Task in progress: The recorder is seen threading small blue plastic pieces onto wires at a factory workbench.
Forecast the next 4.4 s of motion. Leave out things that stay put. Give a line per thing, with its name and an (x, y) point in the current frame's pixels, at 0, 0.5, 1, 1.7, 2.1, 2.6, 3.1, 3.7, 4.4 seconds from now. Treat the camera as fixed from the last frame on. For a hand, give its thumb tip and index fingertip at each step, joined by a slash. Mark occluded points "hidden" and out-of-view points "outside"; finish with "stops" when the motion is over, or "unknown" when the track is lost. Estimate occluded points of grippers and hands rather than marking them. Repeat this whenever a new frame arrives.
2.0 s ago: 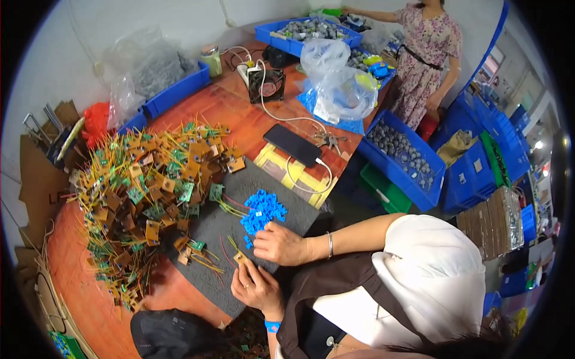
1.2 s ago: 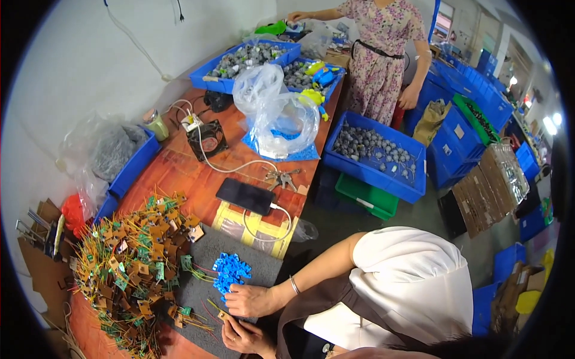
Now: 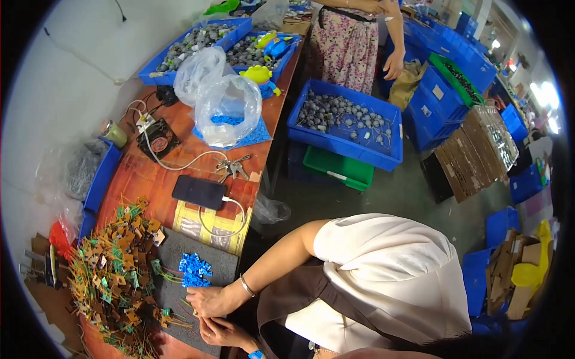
small wired circuit board: (197, 312) (206, 314) (211, 311) (212, 313) (212, 312) (211, 312) hidden hidden hidden
small wired circuit board: (165, 317) (165, 317) (165, 317) (165, 317) (165, 317) (165, 317) (165, 317) (170, 309) (187, 321)
small blue plastic piece: hidden (209, 302) (210, 301) (208, 314) (209, 312) (210, 311) hidden hidden hidden
left hand: (211, 317)/(201, 314) (225, 317)/(211, 314) (232, 313)/(216, 312) (232, 314)/(217, 311) (234, 314)/(218, 312) (229, 314)/(214, 312) outside (169, 313)/(163, 303) (190, 319)/(181, 317)
right hand: (207, 313)/(208, 309) (214, 298)/(207, 297) (215, 302)/(213, 298) (210, 312)/(210, 307) (213, 310)/(211, 307) (206, 309)/(204, 306) (206, 296)/(200, 297) (205, 293)/(197, 292) (203, 302)/(207, 299)

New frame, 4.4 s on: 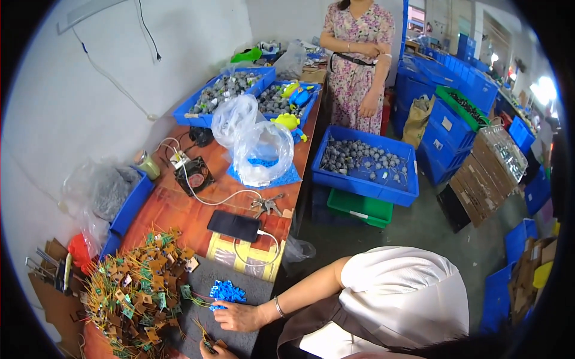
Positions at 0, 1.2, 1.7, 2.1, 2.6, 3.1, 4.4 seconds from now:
small wired circuit board: (208, 345) (228, 350) (231, 351) (230, 343) (231, 341) (233, 341) (238, 347)
left hand: (211, 343)/(202, 341) (232, 344)/(229, 346) (234, 343)/(232, 347) (235, 343)/(231, 342) (247, 337)/(232, 339) (248, 340)/(233, 339) (246, 343)/(234, 341)
right hand: (228, 328)/(232, 325) (256, 235)/(227, 232) (308, 173)/(282, 172) (238, 307)/(234, 307) (234, 323)/(230, 320) (231, 320)/(228, 321) (228, 341)/(228, 337)

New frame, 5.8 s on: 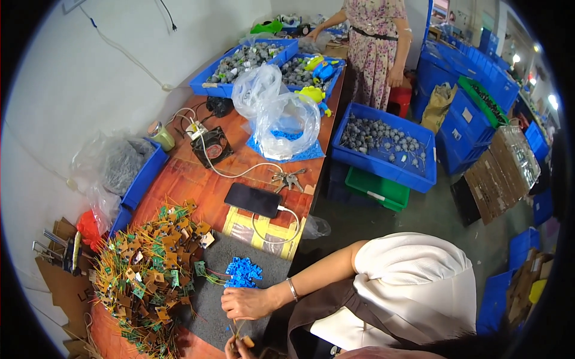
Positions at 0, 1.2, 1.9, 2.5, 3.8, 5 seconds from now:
small blue plastic piece: hidden hidden hidden (242, 303) (241, 322) hidden
left hand: (241, 335)/(237, 331) outside/(237, 358) (236, 328)/(228, 324) (236, 326)/(232, 324) (264, 323)/(248, 321) (256, 325)/(243, 321)
right hand: (240, 321)/(240, 316) (247, 311)/(248, 306) (243, 311)/(247, 307) (247, 299)/(240, 299) (244, 320)/(244, 316) (239, 322)/(240, 318)

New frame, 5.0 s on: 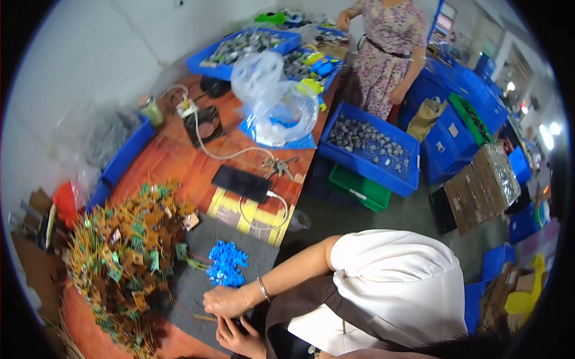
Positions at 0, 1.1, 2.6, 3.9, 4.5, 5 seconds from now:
small wired circuit board: (181, 251) (181, 251) (216, 317) (220, 314) stops
small blue plastic piece: hidden hidden (212, 278) (223, 309) hidden hidden
left hand: (237, 317)/(224, 313) (195, 276)/(189, 261) (235, 316)/(220, 316) (241, 315)/(227, 312) stops
right hand: (218, 314)/(218, 309) (223, 258)/(210, 257) (213, 273)/(207, 272) (226, 306)/(224, 303) (220, 313)/(221, 310) (220, 314)/(222, 311)

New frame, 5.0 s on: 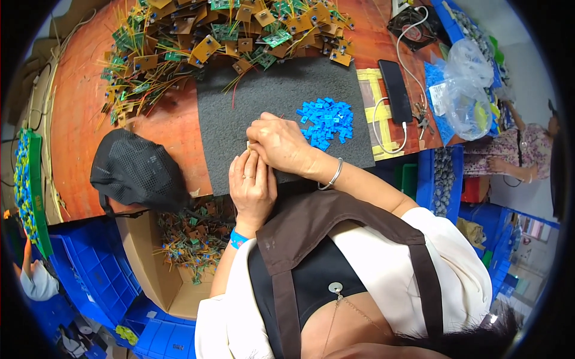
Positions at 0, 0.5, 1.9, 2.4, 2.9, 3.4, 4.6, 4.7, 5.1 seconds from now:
small wired circuit board: hidden hidden (218, 87) (235, 142) (228, 147) (243, 150) (266, 143) (272, 143) (272, 145)
small wired circuit board: hidden hidden (206, 86) (224, 124) (238, 126) (261, 126) (241, 138) stops
small blue plastic piece: hidden hidden hidden hidden hidden hidden (300, 131) (298, 130) (286, 141)
left hand: (268, 166)/(261, 153) (269, 166)/(261, 150) (213, 89)/(209, 86) (228, 133)/(231, 133) (210, 145)/(221, 136) (223, 144)/(229, 139) (280, 154)/(263, 133) (282, 149)/(269, 128) (271, 169)/(277, 149)
right hand: (254, 145)/(258, 145) (255, 144)/(262, 141) (254, 163)/(247, 148) (256, 155)/(255, 149) (237, 162)/(240, 145) (255, 156)/(255, 138) (302, 135)/(305, 128) (300, 135)/(302, 128) (290, 146)/(292, 142)

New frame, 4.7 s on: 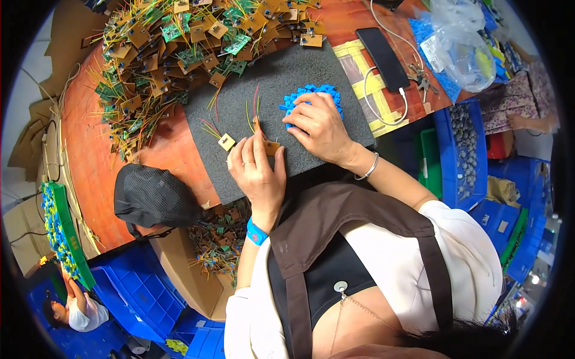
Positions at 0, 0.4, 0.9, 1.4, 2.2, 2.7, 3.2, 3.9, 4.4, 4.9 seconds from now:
small wired circuit board: (266, 144) (265, 146) (268, 150) (269, 150) (267, 152) (268, 152) (267, 150) (217, 222) hidden hidden
small blue plastic piece: (288, 126) (279, 139) (283, 139) hidden hidden hidden hidden hidden hidden hidden
left hand: (279, 147)/(258, 131) (272, 169)/(270, 150) (273, 169)/(268, 144) (276, 178)/(274, 156) (287, 178)/(279, 156) (287, 178)/(280, 156) (282, 184)/(281, 158) (196, 228)/(190, 215) (239, 200)/(228, 182) (275, 152)/(252, 130)
right hand: (292, 129)/(292, 123) (285, 143)/(285, 138) (291, 142)/(291, 134) (285, 142)/(287, 137) (266, 147)/(274, 143) (269, 149)/(273, 145) (271, 146)/(276, 142) (289, 135)/(277, 103) (263, 119)/(255, 107) (286, 124)/(291, 79)

